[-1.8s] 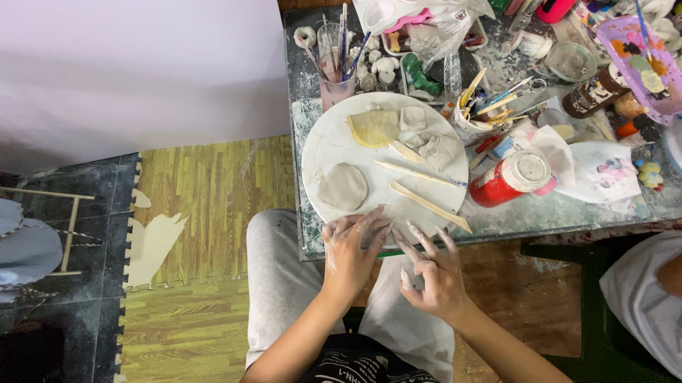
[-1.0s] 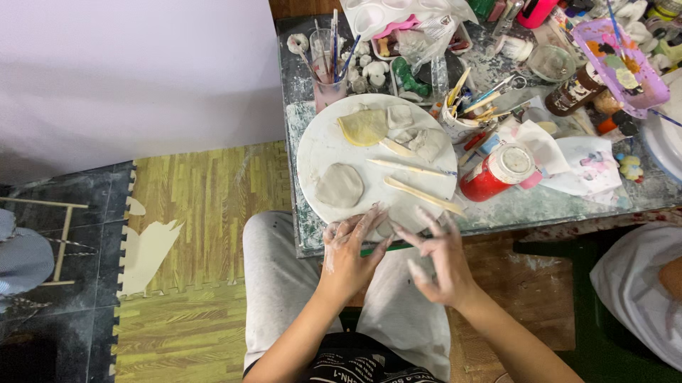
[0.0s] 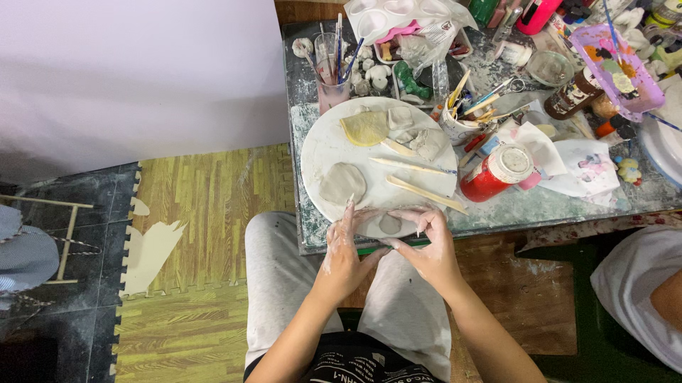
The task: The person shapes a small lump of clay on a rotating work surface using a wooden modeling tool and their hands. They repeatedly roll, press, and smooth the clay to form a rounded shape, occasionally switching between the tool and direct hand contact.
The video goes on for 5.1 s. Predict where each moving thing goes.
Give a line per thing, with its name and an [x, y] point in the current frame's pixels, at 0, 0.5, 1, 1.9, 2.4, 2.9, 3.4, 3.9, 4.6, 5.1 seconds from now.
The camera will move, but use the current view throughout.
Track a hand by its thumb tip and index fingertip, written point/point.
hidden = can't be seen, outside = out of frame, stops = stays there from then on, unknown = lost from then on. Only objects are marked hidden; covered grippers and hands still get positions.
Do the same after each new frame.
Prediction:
wooden modeling tool: [427, 194] [427, 194] [427, 194] [419, 196] [437, 199] [466, 190] [462, 208] [434, 196] [439, 195] [459, 192]
small lump of gray clay: [390, 223] [390, 223] [387, 221] [390, 208] [390, 211] [391, 214] [391, 217] [390, 217] [391, 216] [392, 212]
left hand: [387, 253]/[350, 201] [385, 253]/[358, 210] [387, 260]/[366, 219] [371, 236]/[369, 205] [391, 240]/[392, 204] [393, 243]/[397, 210] [393, 262]/[402, 219] [396, 257]/[402, 221] [397, 252]/[403, 219] [396, 251]/[404, 217]
right hand: [391, 241]/[419, 228] [390, 239]/[416, 229] [392, 234]/[405, 222] [423, 206]/[428, 190] [439, 207]/[444, 192] [471, 219]/[484, 194] [466, 210]/[456, 202] [430, 196]/[431, 196] [435, 194]/[438, 191] [459, 184]/[461, 190]

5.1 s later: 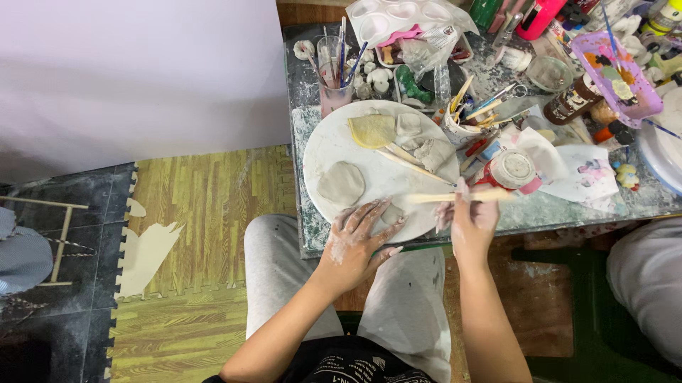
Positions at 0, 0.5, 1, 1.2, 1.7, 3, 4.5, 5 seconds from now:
wooden modeling tool: [460, 197] [444, 209] [457, 200] [468, 206] [493, 218] [498, 222] [426, 180] [459, 209]
left hand: [396, 255]/[404, 220] [397, 252]/[404, 219] [392, 251]/[400, 218] [394, 244]/[394, 205] [393, 237]/[393, 205] [395, 236]/[381, 191] [388, 240]/[353, 196] [388, 245]/[356, 198]
right hand: [459, 188]/[461, 194] [441, 198]/[443, 214] [455, 191]/[451, 198] [461, 199]/[462, 200] [494, 212]/[493, 210] [506, 222]/[496, 215] [419, 189]/[410, 181] [446, 202]/[446, 200]

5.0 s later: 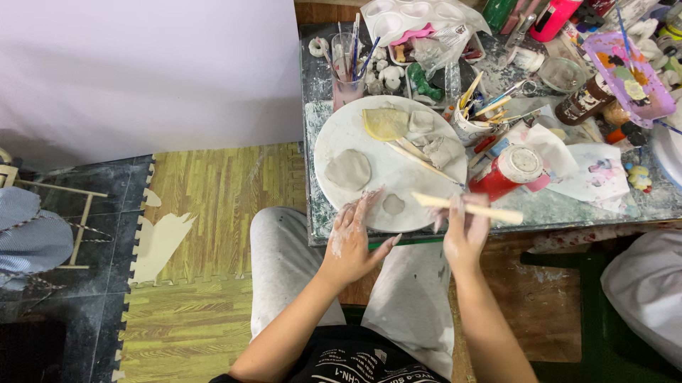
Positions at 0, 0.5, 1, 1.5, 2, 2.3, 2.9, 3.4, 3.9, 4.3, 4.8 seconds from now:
wooden modeling tool: [467, 207] [445, 235] [470, 242] [437, 238] [433, 240] [429, 238] [469, 235] [473, 231] [447, 237] [441, 232] [440, 230]
small lump of gray clay: [393, 204] [406, 204] [408, 204] [410, 202] [410, 202] [410, 202] [410, 202] [406, 202] [412, 201] stops
left hand: [395, 240]/[364, 192] [400, 243]/[389, 198] [402, 245]/[404, 211] [406, 247]/[388, 205] [407, 243]/[385, 202] [409, 246]/[387, 204] [404, 242]/[394, 203] [403, 251]/[400, 211] [400, 235]/[395, 194] [403, 239]/[397, 197] [407, 238]/[392, 196]
right hand: [454, 200]/[453, 198] [427, 228]/[429, 221] [447, 228]/[455, 223] [420, 232]/[419, 225] [421, 234]/[420, 224] [417, 232]/[418, 223] [450, 226]/[455, 216] [455, 225]/[461, 213] [430, 229]/[434, 226] [423, 222]/[428, 219] [424, 219]/[429, 216]

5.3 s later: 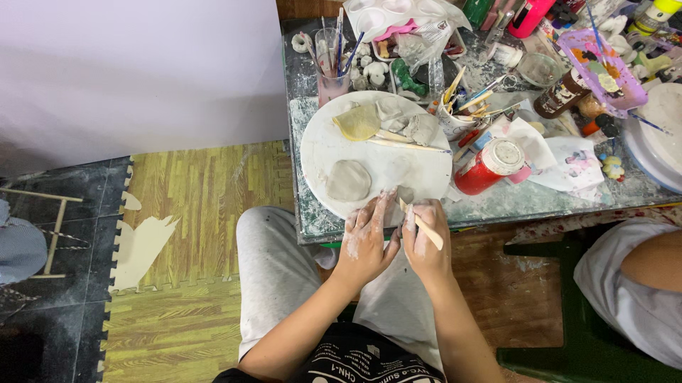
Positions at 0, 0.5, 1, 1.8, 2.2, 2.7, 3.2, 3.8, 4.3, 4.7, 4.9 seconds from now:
wooden modeling tool: [422, 224] [424, 234] [443, 227] [468, 219] [443, 216] [440, 219] [435, 224] [444, 232] [445, 243] [480, 235] [459, 233]
left hand: [397, 235]/[383, 192] [403, 236]/[390, 191] [398, 242]/[385, 201] [399, 238]/[388, 199] [399, 234]/[391, 194] [399, 234]/[393, 193] [398, 234]/[391, 192] [398, 233]/[392, 192] [392, 240]/[394, 223] [391, 176]/[391, 145] [385, 201]/[389, 172]
right hand: [408, 215]/[413, 210] [409, 226]/[415, 223] [422, 218]/[425, 217] [444, 212]/[447, 203] [423, 213]/[421, 209] [421, 211]/[420, 206] [416, 213]/[418, 212] [422, 220]/[423, 219] [420, 238]/[416, 236] [458, 226]/[459, 219] [439, 224]/[444, 211]

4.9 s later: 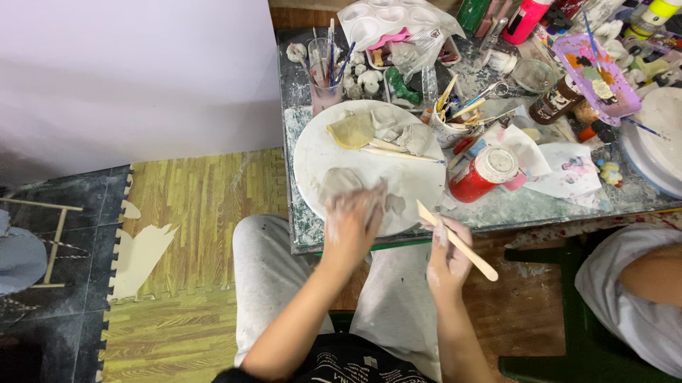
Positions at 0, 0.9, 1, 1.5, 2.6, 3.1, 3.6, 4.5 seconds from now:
wooden modeling tool: [456, 240] [481, 231] [467, 220] [426, 187] [431, 181] [455, 191] [412, 229] [415, 250]
left hand: [382, 208]/[385, 180] [386, 243]/[368, 200] [379, 244]/[368, 202] [380, 244]/[363, 202] [382, 244]/[364, 203] [385, 246]/[373, 205] [411, 270]/[378, 213] [414, 277]/[380, 211]
right hand: [436, 231]/[441, 218] [469, 251]/[469, 214] [457, 228]/[444, 224] [415, 188]/[414, 188] [421, 182]/[421, 182] [449, 186]/[446, 190] [401, 223]/[410, 221] [408, 248]/[411, 243]

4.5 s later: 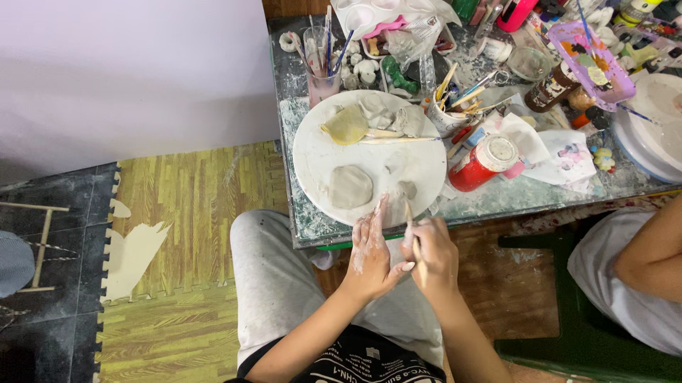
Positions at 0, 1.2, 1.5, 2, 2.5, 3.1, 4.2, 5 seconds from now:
wooden modeling tool: [415, 240] [468, 188] [444, 175] [400, 157] [380, 152] [390, 160] [440, 227] [429, 232]
small lump of gray clay: [406, 190] [406, 190] [406, 190] [374, 197] [377, 199] [383, 199] [400, 194] [400, 194]
left hand: [415, 267]/[378, 203] [371, 231]/[352, 203] [371, 229]/[362, 201] [399, 238]/[388, 201] [397, 234]/[386, 199] [400, 231]/[385, 196] [394, 238]/[377, 200] [400, 236]/[376, 199]
right hand: [407, 238]/[410, 233] [472, 188]/[463, 172] [436, 172]/[427, 173] [394, 169]/[393, 168] [372, 164]/[378, 166] [381, 171]/[387, 169] [422, 221]/[429, 224] [417, 219]/[422, 224]

